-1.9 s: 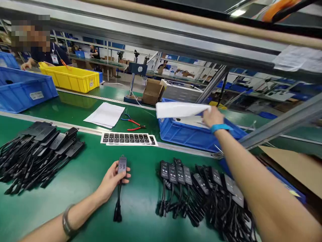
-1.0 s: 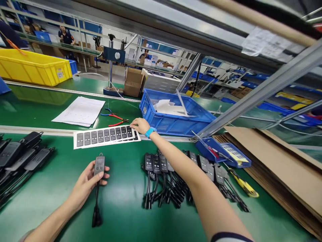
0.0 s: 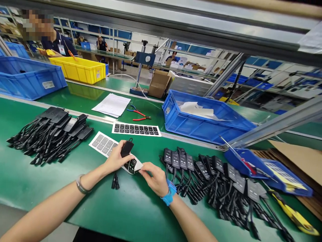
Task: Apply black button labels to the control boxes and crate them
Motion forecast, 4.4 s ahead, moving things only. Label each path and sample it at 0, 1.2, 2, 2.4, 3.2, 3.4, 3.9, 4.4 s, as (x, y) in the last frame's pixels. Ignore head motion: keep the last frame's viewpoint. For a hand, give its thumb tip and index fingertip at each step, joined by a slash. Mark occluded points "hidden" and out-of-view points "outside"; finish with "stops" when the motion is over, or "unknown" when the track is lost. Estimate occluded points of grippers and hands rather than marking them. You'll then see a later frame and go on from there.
white sheet of black labels: (115, 152) (122, 153) (122, 153) (122, 153) (122, 153) (122, 153) (122, 153) (118, 155)
black control box with cables: (127, 149) (145, 166) (147, 167) (147, 167) (142, 163) (141, 165) (149, 159) (168, 153)
black button label: (132, 165) (145, 169) (147, 169) (147, 170) (142, 164) (141, 165) (148, 160) (155, 158)
left hand: (134, 155)/(130, 146) (147, 180)/(147, 166) (147, 179)/(149, 168) (148, 179)/(149, 169) (142, 165)/(142, 164) (143, 166)/(143, 166) (139, 165)/(140, 156) (128, 158)/(131, 144)
right hand: (141, 170)/(139, 171) (150, 161)/(151, 164) (150, 163)/(152, 165) (151, 164)/(152, 165) (137, 177)/(141, 154) (143, 169)/(140, 156) (144, 167)/(149, 148) (160, 158)/(156, 149)

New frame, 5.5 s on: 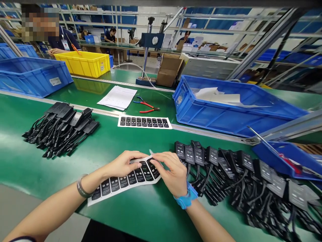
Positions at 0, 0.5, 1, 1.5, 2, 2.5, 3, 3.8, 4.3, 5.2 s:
white sheet of black labels: (127, 179) (120, 162) (120, 162) (120, 162) (120, 162) (120, 162) (120, 162) (120, 162) (120, 162) (122, 166)
black control box with cables: (91, 127) (91, 127) (90, 126) (98, 120) (145, 163) (153, 167) (153, 167) (153, 168) (148, 163) (202, 152)
black button label: (153, 167) (170, 148) (164, 149) (167, 150) (163, 162) (154, 166) (154, 166) (153, 169) (149, 162) (183, 159)
left hand: (144, 164)/(152, 159) (114, 130)/(113, 120) (85, 120)/(81, 117) (110, 121)/(100, 112) (155, 175)/(149, 160) (154, 178)/(155, 160) (155, 177)/(157, 163) (156, 177)/(158, 163) (149, 162)/(151, 159) (131, 159)/(131, 135)
right hand: (154, 159)/(151, 160) (182, 151)/(182, 150) (173, 154)/(173, 151) (174, 153)/(175, 151) (172, 155)/(170, 157) (156, 157)/(159, 160) (156, 157)/(158, 160) (155, 158)/(160, 152) (149, 166)/(149, 147) (186, 152)/(192, 136)

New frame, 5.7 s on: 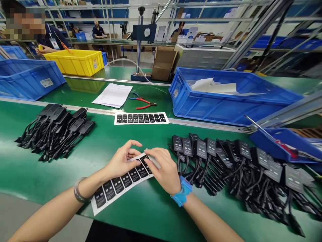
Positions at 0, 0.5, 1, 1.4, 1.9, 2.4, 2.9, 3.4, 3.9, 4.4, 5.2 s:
white sheet of black labels: (125, 180) (128, 179) (128, 184) (129, 181) (120, 165) stops
black control box with cables: (76, 125) (76, 125) (76, 125) (76, 125) (76, 125) (99, 122) (145, 159) (151, 163) (151, 164) (150, 164) (147, 156)
black button label: (148, 165) (149, 162) (149, 164) (153, 158) (162, 148) (161, 149) (155, 161) (151, 164) (151, 165) (150, 165) (146, 156)
left hand: (141, 162)/(141, 147) (144, 159)/(141, 146) (145, 160)/(138, 148) (143, 158)/(140, 148) (110, 134)/(109, 126) (102, 128)/(99, 122) (149, 170)/(148, 155) (152, 176)/(154, 159) (153, 174)/(153, 159) (152, 173)/(151, 160) (144, 156)/(146, 150)
right hand: (147, 158)/(143, 154) (148, 158)/(144, 155) (144, 161)/(142, 157) (151, 157)/(146, 153) (173, 152)/(172, 152) (171, 153)/(170, 150) (158, 151)/(157, 151) (153, 155)/(152, 154) (154, 155)/(152, 155) (151, 156)/(154, 145) (144, 164)/(147, 142)

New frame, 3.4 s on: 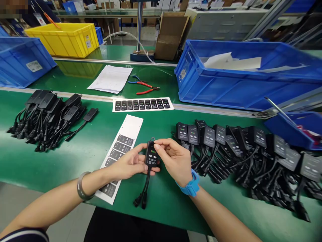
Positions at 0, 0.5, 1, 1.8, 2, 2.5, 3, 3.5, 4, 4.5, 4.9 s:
white sheet of black labels: (119, 154) (119, 154) (119, 154) (119, 154) (119, 154) (125, 161) (125, 170) (131, 172) (120, 146) stops
black control box with cables: (152, 154) (152, 155) (151, 155) (147, 146) (173, 132) (198, 130) stops
black control box with cables: (91, 114) (91, 114) (91, 114) (91, 114) (91, 114) (91, 114) (91, 114) (91, 114) (89, 115) (136, 142) (148, 151)
black button label: (152, 155) (153, 155) (151, 155) (147, 146) (172, 132) (197, 130) stops
black button label: (125, 141) (125, 141) (125, 141) (125, 141) (125, 141) (125, 141) (136, 155) (137, 171) (148, 149) (156, 149) (151, 153)
left hand: (154, 167)/(155, 148) (155, 165)/(155, 149) (153, 164)/(153, 150) (145, 146)/(147, 139) (138, 149)/(139, 130) (127, 141)/(131, 123) (138, 140)/(135, 129) (140, 147)/(139, 135) (94, 116)/(88, 110) (146, 150)/(143, 140) (153, 167)/(151, 147)
right hand: (155, 145)/(154, 144) (156, 145)/(154, 144) (153, 146)/(156, 134) (144, 154)/(149, 130) (168, 140)/(172, 122) (133, 160)/(141, 139) (138, 152)/(139, 143) (141, 157)/(136, 158) (157, 148)/(157, 151) (164, 140)/(165, 141) (154, 143)/(158, 145)

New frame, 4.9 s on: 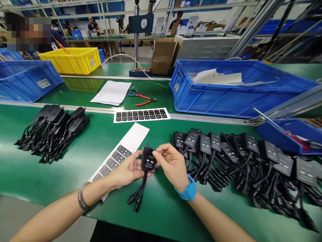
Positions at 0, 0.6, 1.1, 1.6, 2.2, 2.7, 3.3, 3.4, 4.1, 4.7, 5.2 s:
white sheet of black labels: (121, 155) (121, 155) (121, 155) (121, 155) (121, 155) (121, 159) (133, 173) (138, 175) (133, 157) stops
black control box with cables: (148, 159) (149, 162) (149, 162) (148, 160) (144, 159) (206, 142) (230, 154) stops
black control box with cables: hidden hidden hidden hidden hidden hidden hidden hidden hidden (107, 127) (144, 154)
black button label: (149, 159) (150, 162) (149, 163) (148, 160) (144, 158) (180, 156) (230, 154) stops
black button label: (124, 151) (124, 151) (124, 151) (124, 151) (124, 151) (129, 157) (136, 165) (138, 166) (145, 164) (151, 158) (156, 157)
left hand: (153, 174)/(151, 155) (152, 174)/(153, 158) (153, 174)/(154, 159) (151, 167)/(152, 155) (149, 160)/(148, 154) (131, 157)/(127, 132) (139, 150)/(138, 145) (142, 154)/(142, 149) (121, 134)/(117, 124) (113, 130)/(107, 128) (148, 166)/(149, 150)
right hand: (153, 151)/(157, 153) (150, 153)/(155, 155) (150, 153)/(155, 155) (148, 156)/(153, 143) (148, 162)/(142, 146) (185, 142)/(191, 128) (141, 164)/(140, 164) (141, 163)/(139, 163) (151, 168)/(147, 171) (153, 162)/(153, 163) (160, 148)/(162, 151)

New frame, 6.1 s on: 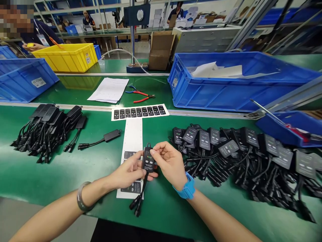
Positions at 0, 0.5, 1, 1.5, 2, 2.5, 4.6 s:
white sheet of black labels: (132, 153) (132, 153) (132, 153) (132, 153) (132, 153) (133, 157) (128, 140)
black control box with cables: (148, 159) (148, 160) (143, 155) (144, 150) (200, 141) (200, 141) hidden
black button label: (148, 160) (148, 160) (143, 154) (144, 150) (200, 141) (200, 141) hidden
black button label: (132, 157) (132, 157) (132, 157) (132, 157) (132, 157) (132, 157) (150, 148)
left hand: (152, 171)/(154, 153) (151, 170)/(153, 154) (146, 155)/(146, 150) (140, 152)/(146, 141) (128, 141)/(129, 129) (126, 140)/(124, 138) (115, 132)/(112, 130)
right hand: (150, 150)/(154, 152) (150, 151)/(154, 143) (147, 157)/(143, 143) (142, 163)/(144, 138) (164, 147)/(165, 133) (133, 172)/(135, 153) (159, 147)/(160, 144)

